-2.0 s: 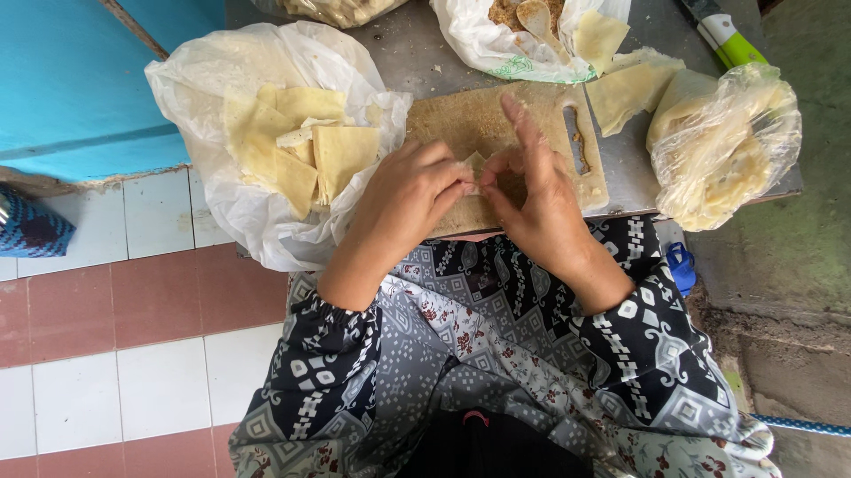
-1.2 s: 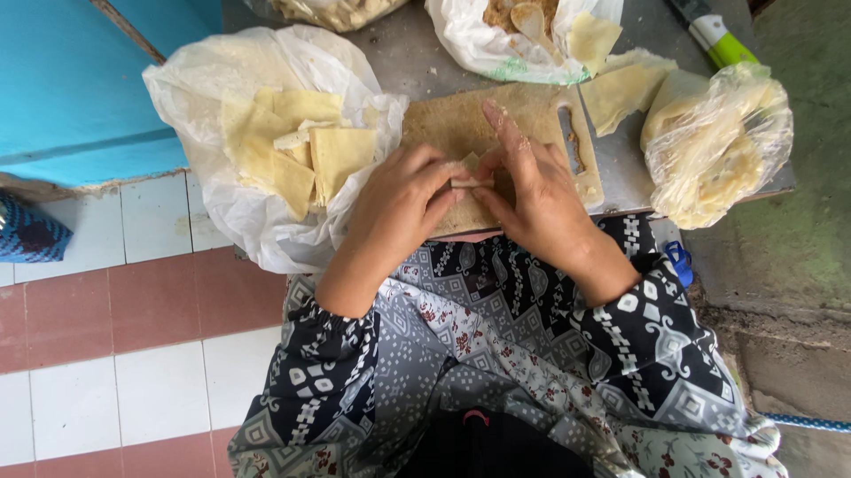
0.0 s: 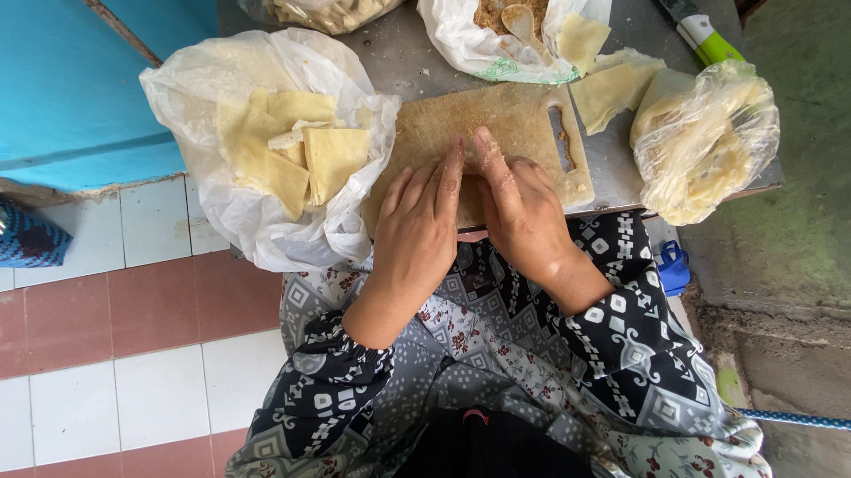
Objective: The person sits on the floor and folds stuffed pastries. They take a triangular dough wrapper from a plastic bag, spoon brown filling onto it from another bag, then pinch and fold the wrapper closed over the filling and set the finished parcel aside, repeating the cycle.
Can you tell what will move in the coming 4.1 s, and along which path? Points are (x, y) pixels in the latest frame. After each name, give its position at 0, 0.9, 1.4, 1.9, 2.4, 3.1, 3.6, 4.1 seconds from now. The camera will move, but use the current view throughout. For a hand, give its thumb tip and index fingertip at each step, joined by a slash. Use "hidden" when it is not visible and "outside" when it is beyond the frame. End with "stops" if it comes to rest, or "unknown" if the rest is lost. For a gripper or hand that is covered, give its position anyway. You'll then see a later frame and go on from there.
folded stuffed pastry: (472, 170) (466, 142) (453, 156) (436, 154) hidden hidden hidden hidden
triangular dough wrapper: hidden hidden hidden hidden hidden (352, 162) (478, 153) (448, 173)
left hand: (448, 203)/(456, 142) (410, 175)/(357, 105) (261, 180)/(136, 169) (261, 173)/(232, 141) (262, 200)/(239, 183) (325, 179)/(314, 167) (385, 196)/(369, 157) (436, 198)/(444, 178)
right hand: (486, 186)/(487, 130) (479, 156)/(493, 80) (465, 165)/(454, 85) (403, 147)/(421, 63) outside (382, 153)/(405, 56) (496, 129)/(556, 25) (451, 196)/(508, 93)

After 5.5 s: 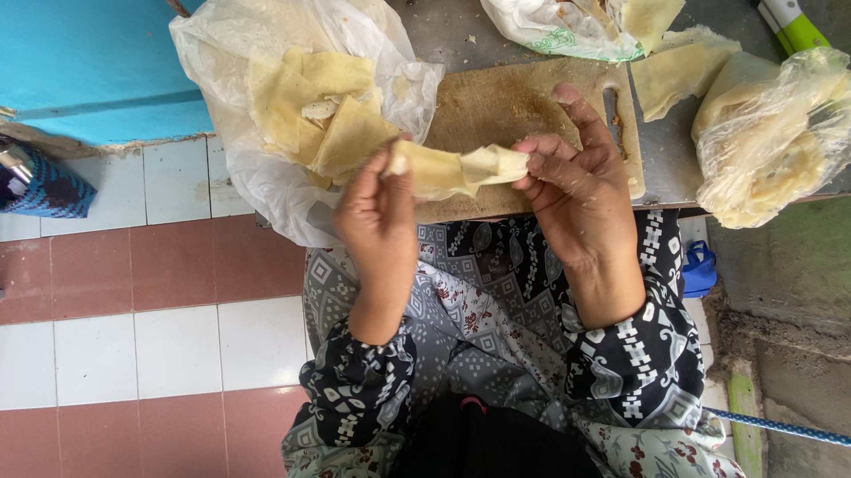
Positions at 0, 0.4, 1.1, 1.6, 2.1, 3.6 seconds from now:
triangular dough wrapper: (493, 165) (534, 120) (496, 139) (480, 166) (519, 174) (506, 181)
torn dough wrapper: (425, 170) (350, 132) stops
left hand: (404, 168)/(402, 147) (338, 148)/(304, 77) (470, 147)/(462, 145) (453, 166)/(447, 162) (487, 166)/(482, 163) (480, 176)/(466, 180)
right hand: (538, 155)/(558, 87) (547, 135)/(644, 58) (517, 159)/(555, 77) (521, 183)/(538, 106) (667, 193)/(657, 144) (561, 192)/(507, 138)

